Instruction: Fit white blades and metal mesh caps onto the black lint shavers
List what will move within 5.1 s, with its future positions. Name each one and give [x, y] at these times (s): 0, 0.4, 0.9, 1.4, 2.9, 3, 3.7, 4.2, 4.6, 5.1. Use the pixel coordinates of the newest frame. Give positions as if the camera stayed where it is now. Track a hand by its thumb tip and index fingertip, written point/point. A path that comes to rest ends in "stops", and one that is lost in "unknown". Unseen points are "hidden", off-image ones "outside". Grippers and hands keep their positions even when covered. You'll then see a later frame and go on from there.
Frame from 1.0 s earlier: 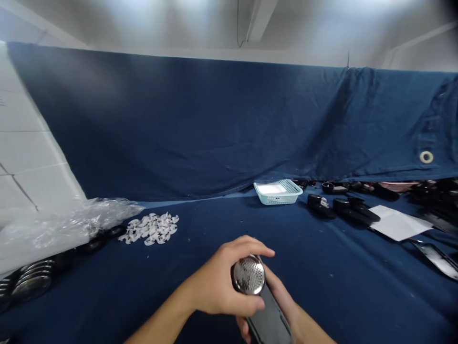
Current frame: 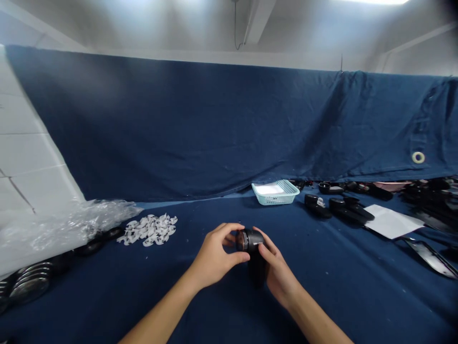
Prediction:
black lint shaver with metal mesh cap: [255, 254] [253, 258] [249, 279] [251, 296] [253, 295] [252, 295] [254, 297] [255, 296] [256, 272] [247, 270]
left hand: [248, 257]/[247, 229] [247, 259]/[247, 231] [255, 261]/[249, 238] [257, 302]/[257, 260] [256, 273]/[254, 255] [256, 273]/[254, 255] [257, 280]/[255, 256] [258, 282]/[257, 258] [255, 265]/[245, 234] [242, 271]/[237, 247]
right hand: [259, 244]/[254, 229] [260, 243]/[252, 231] [255, 244]/[233, 264] [245, 257]/[225, 289] [246, 257]/[229, 299] [245, 257]/[229, 300] [233, 270]/[222, 295] [241, 264]/[229, 293] [256, 243]/[240, 263] [246, 255]/[244, 248]

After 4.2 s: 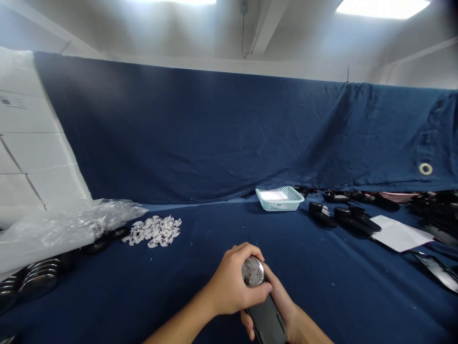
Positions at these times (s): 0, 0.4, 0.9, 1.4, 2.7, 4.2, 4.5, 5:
black lint shaver with metal mesh cap: [262, 304] [262, 279] [253, 276] [247, 278] [256, 291] [256, 302] stops
left hand: [266, 289]/[265, 264] [262, 272]/[252, 239] [247, 277]/[242, 252] [244, 279]/[238, 256] [246, 283]/[235, 251] [252, 292]/[237, 256] stops
right hand: [246, 270]/[235, 299] [262, 249]/[245, 269] [252, 261]/[250, 254] [253, 274]/[248, 257] [255, 263]/[241, 279] [254, 270]/[239, 287] [255, 271]/[242, 291] [255, 271]/[242, 291]

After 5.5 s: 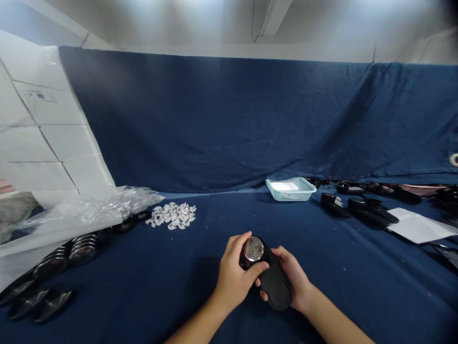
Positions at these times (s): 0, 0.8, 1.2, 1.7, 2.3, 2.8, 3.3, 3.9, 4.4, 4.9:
black lint shaver with metal mesh cap: [268, 272] [261, 264] [263, 265] [263, 264] [270, 264] [260, 264] [255, 270] [263, 289] [264, 294] [258, 280]
left hand: [264, 263]/[252, 234] [249, 247]/[242, 230] [253, 250]/[244, 230] [254, 251]/[243, 228] [265, 262]/[250, 236] [264, 261]/[262, 255] [260, 260]/[256, 253] [268, 275]/[278, 278] [268, 280]/[283, 306] [261, 267]/[264, 258]
right hand: [268, 249]/[252, 260] [266, 249]/[253, 254] [267, 249]/[260, 257] [267, 248]/[256, 254] [266, 253]/[262, 238] [267, 254]/[264, 230] [259, 260]/[261, 234] [262, 272]/[261, 248] [265, 285]/[261, 257] [261, 270]/[260, 239]

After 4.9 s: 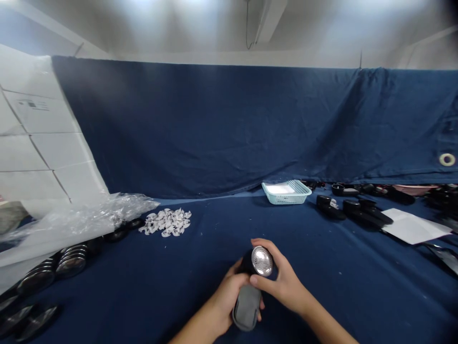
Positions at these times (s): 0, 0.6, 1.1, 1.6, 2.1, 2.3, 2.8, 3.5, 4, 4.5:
black lint shaver with metal mesh cap: [251, 289] [243, 256] [243, 256] [246, 257] [247, 257] [246, 258] [256, 268] [262, 272] [258, 269] [254, 266]
left hand: [255, 275]/[259, 265] [242, 268]/[241, 245] [242, 267]/[240, 245] [242, 268]/[238, 243] [252, 272]/[245, 243] [254, 271]/[249, 256] [259, 284]/[257, 259] [258, 289]/[255, 254] [256, 284]/[253, 255] [255, 280]/[253, 255]
right hand: [253, 278]/[253, 246] [254, 269]/[254, 241] [255, 269]/[254, 240] [257, 261]/[256, 246] [261, 257]/[259, 241] [259, 254]/[256, 244] [272, 250]/[260, 253] [276, 251]/[266, 256] [270, 250]/[269, 278] [269, 248]/[260, 279]

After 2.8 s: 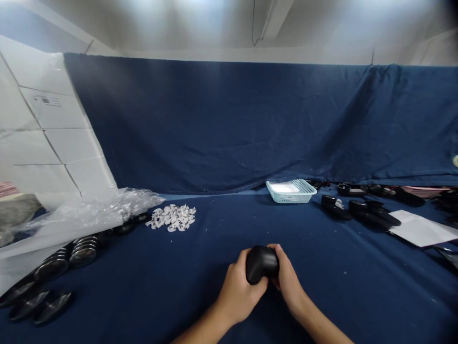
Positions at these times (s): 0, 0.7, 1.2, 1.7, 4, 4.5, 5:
black lint shaver with metal mesh cap: [260, 264] [267, 268] [263, 265] [258, 261] [242, 251] [232, 250] [246, 263]
left hand: [264, 279]/[262, 255] [263, 284]/[260, 250] [261, 279]/[258, 251] [260, 276]/[258, 251] [250, 258]/[246, 252] [222, 230]/[244, 241] [238, 241]/[259, 260]
right hand: [277, 246]/[264, 250] [280, 248]/[271, 253] [275, 247]/[274, 274] [274, 245]/[264, 274] unknown

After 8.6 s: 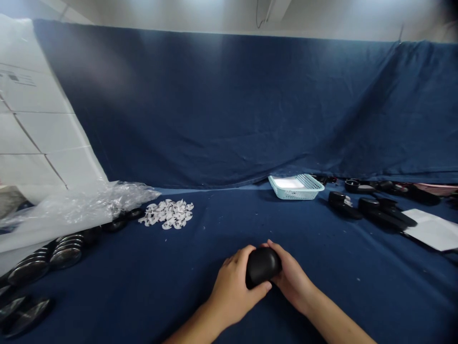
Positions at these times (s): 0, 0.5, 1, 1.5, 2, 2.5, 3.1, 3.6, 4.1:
black lint shaver with metal mesh cap: [262, 267] [262, 266] [262, 265] [272, 256] [278, 258] [275, 254] [271, 251] stops
left hand: [266, 286]/[258, 250] [265, 286]/[258, 251] [263, 284]/[255, 248] [261, 276]/[254, 245] [267, 284]/[253, 275] [259, 274]/[257, 263] [250, 271]/[271, 266] [253, 272]/[269, 271] [256, 275]/[254, 254]
right hand: [269, 240]/[262, 247] [270, 241]/[262, 246] [269, 241]/[261, 247] [286, 235]/[286, 243] [289, 230]/[281, 232] [288, 230]/[284, 231] [286, 231]/[278, 229] [286, 232]/[277, 230] [284, 231]/[273, 232]

